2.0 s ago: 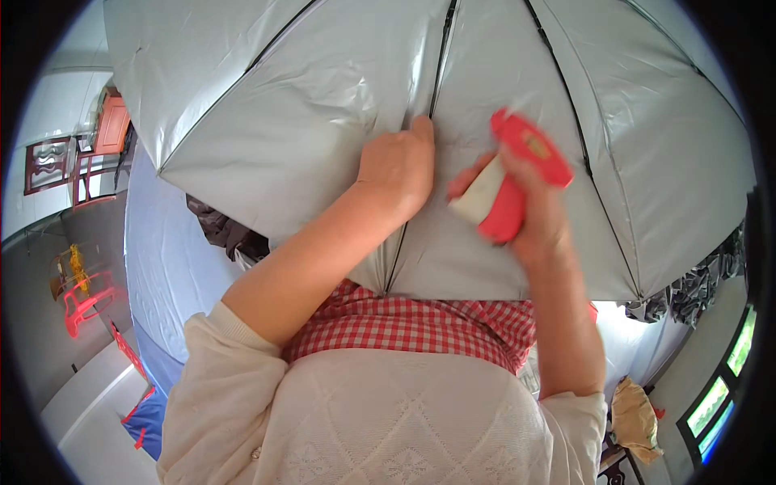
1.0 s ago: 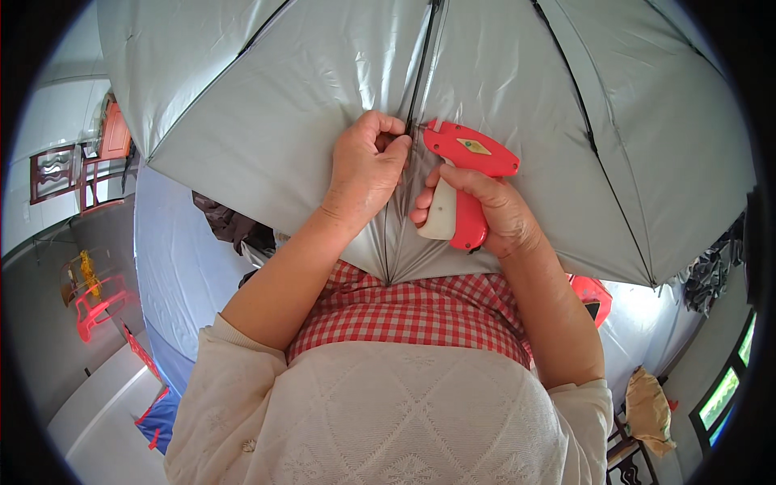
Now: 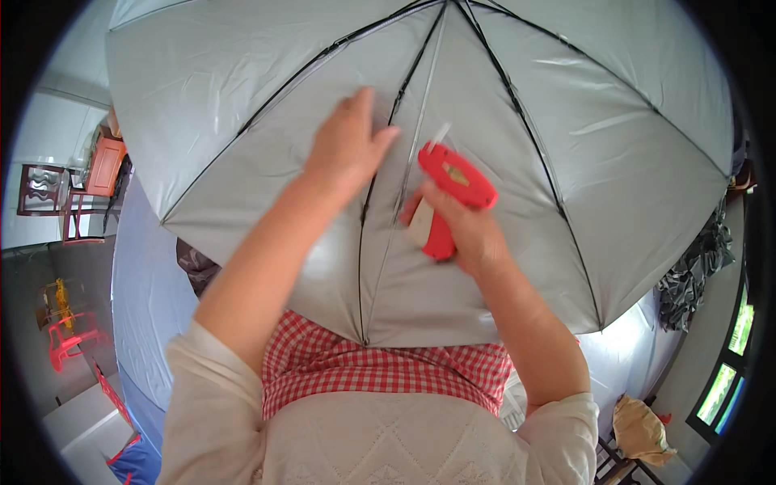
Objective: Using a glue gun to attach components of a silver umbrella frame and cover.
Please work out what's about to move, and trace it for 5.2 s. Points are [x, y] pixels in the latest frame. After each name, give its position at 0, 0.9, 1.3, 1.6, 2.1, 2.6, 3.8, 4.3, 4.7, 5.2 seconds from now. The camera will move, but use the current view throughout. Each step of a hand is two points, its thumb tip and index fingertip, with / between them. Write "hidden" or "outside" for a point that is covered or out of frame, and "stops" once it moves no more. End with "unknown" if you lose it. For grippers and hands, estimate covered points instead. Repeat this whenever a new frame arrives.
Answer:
red and white tagging gun: [450, 196] [472, 132] [464, 133] [487, 181] [429, 256] [429, 253] [479, 279] [537, 400] hidden hidden
brown umbrella with silver lining: [418, 133] [425, 132] [418, 147] [402, 177] [394, 187] [389, 197] [413, 124] [421, 126] [453, 13] [386, 4]
left hand: [372, 130]/[360, 94] [414, 143]/[412, 110] [412, 148]/[409, 111] [392, 187]/[386, 178] [381, 223]/[375, 218] [380, 221]/[377, 220] [391, 182]/[385, 128] [394, 233]/[395, 199] [396, 236]/[388, 197] [404, 238]/[400, 205]
right hand: [427, 187]/[419, 193] [453, 124]/[442, 134] [442, 120]/[436, 134] [472, 157]/[453, 172] [413, 245]/[399, 251] [412, 245]/[399, 254] [474, 287]/[450, 273] [530, 382]/[550, 376] [576, 325]/[581, 321] unknown

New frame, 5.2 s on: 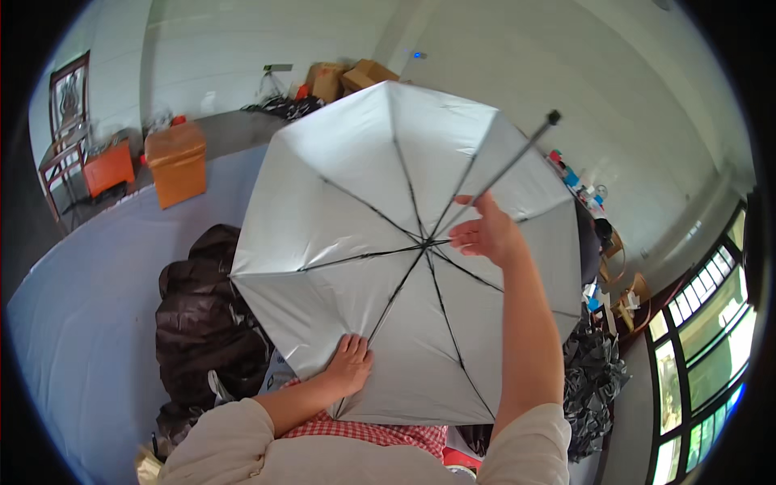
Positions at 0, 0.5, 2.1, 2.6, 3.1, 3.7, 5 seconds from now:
brown umbrella with silver lining: [418, 246] [603, 181] [629, 341] [585, 341] [548, 362] [475, 375] [514, 419]
left hand: [368, 372]/[369, 350] [479, 381]/[504, 383] [425, 424]/[430, 416] [442, 405]/[441, 411] [389, 376]/[396, 369] [423, 395]/[431, 383] [220, 324]/[199, 302]
right hand: [488, 190]/[465, 206] [561, 280]/[569, 258] [599, 330]/[583, 327] [524, 344]/[507, 340] [535, 419]/[550, 400] [443, 402]/[447, 400] [430, 430]/[425, 426]

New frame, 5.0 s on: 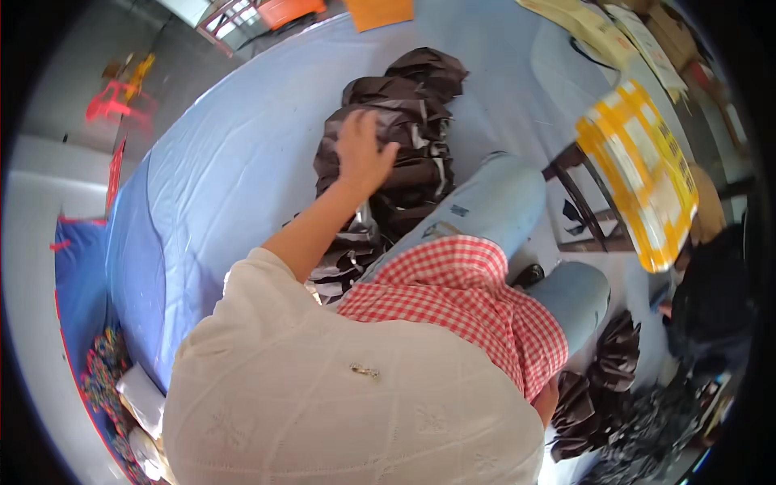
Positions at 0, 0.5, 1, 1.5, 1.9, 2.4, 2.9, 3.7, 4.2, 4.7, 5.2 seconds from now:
brown umbrella with silver lining: [383, 137] [383, 137] [403, 44] [619, 86] [678, 198] [591, 206] [521, 239] [557, 204] [587, 239] hidden hidden
left hand: [403, 147]/[384, 116] [375, 172]/[378, 162] outside unknown
right hand: [545, 376]/[545, 367] [567, 369]/[565, 366] [613, 287]/[612, 274] [560, 198]/[573, 186] [603, 257]/[615, 241] [661, 286]/[636, 303] [622, 292]/[645, 217] [590, 273]/[594, 278] [599, 376]/[607, 364] [711, 313]/[705, 310] unknown

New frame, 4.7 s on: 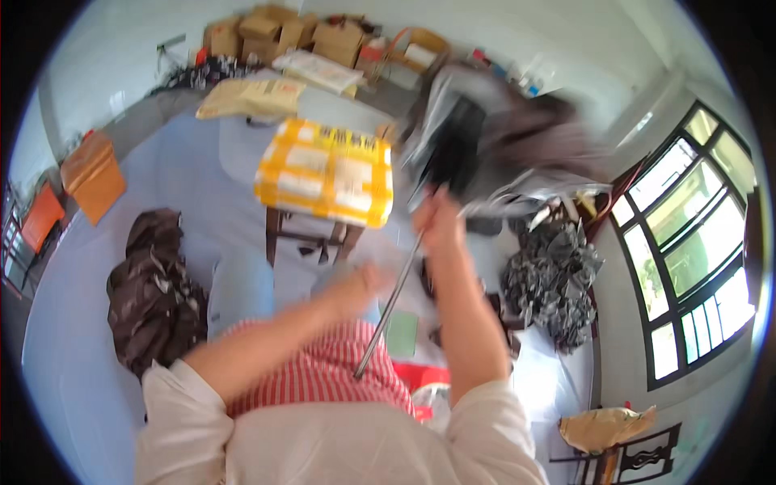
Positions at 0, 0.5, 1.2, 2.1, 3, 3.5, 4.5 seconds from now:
brown umbrella with silver lining: [497, 139] [621, 82] [572, 54] [519, 79] [558, 97] [548, 106] [541, 20]
left hand: [382, 266]/[380, 270] [459, 249]/[442, 288] [480, 340]/[465, 354] unknown
right hand: [452, 187]/[443, 193] [527, 107]/[511, 110] [561, 123]/[549, 132] [589, 152]/[586, 174] [627, 157]/[609, 162] [626, 155]/[604, 155] [584, 146]/[569, 161]

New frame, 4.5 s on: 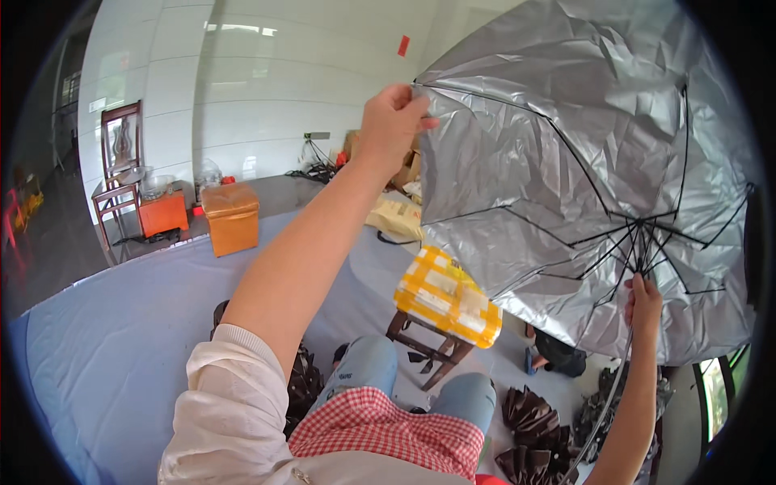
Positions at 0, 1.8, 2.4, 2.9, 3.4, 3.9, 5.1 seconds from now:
red and white tagging gun: outside outside outside outside outside outside [463, 363]
brown umbrella with silver lining: [600, 194] [612, 273] [619, 259] [490, 319] [447, 374] [437, 362] [437, 348]
left hand: [430, 104]/[425, 93] [531, 428]/[530, 436] [572, 386]/[562, 423] [397, 418]/[414, 412] [363, 392]/[389, 383] [391, 437]/[422, 426] [427, 368]/[426, 360]
right hand: [638, 274]/[629, 289] [634, 266]/[622, 268] [604, 239]/[592, 239] [540, 261]/[521, 264] [554, 411]/[559, 403] outside [459, 357]/[452, 358]

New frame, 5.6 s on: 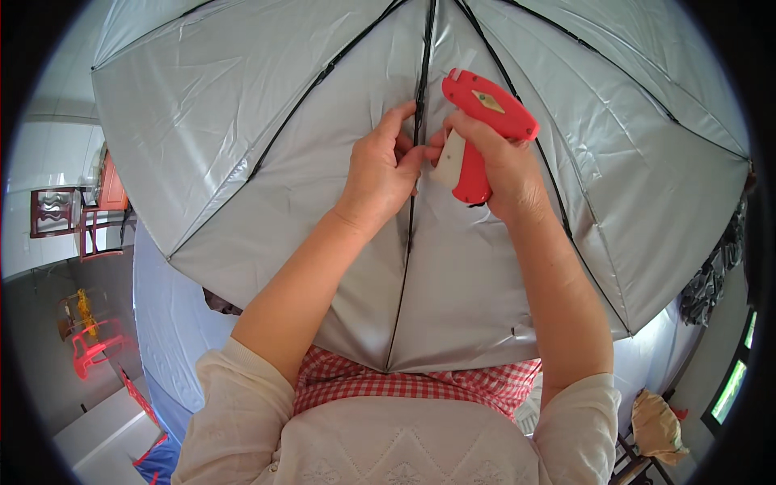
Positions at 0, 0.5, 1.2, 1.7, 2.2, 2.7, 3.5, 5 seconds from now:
red and white tagging gun: [483, 131] [475, 141] [483, 135] [507, 159] [463, 285] [448, 287] [470, 265] [474, 140]
brown umbrella with silver lining: [421, 139] [417, 137] [417, 143] [416, 192] [408, 216] [400, 226] [411, 187] [415, 151]
left hand: [423, 154]/[416, 112] [422, 157]/[413, 109] [421, 155]/[418, 110] [423, 178]/[411, 156] [405, 244]/[398, 241] [400, 246]/[398, 242] [355, 230]/[339, 205] [416, 155]/[414, 115]
right hand: [461, 119]/[452, 125] [457, 132]/[446, 139] [465, 122]/[448, 137] [491, 130]/[473, 145] [448, 267]/[435, 268] [437, 273]/[421, 279] [456, 248]/[445, 254] [455, 128]/[443, 138]

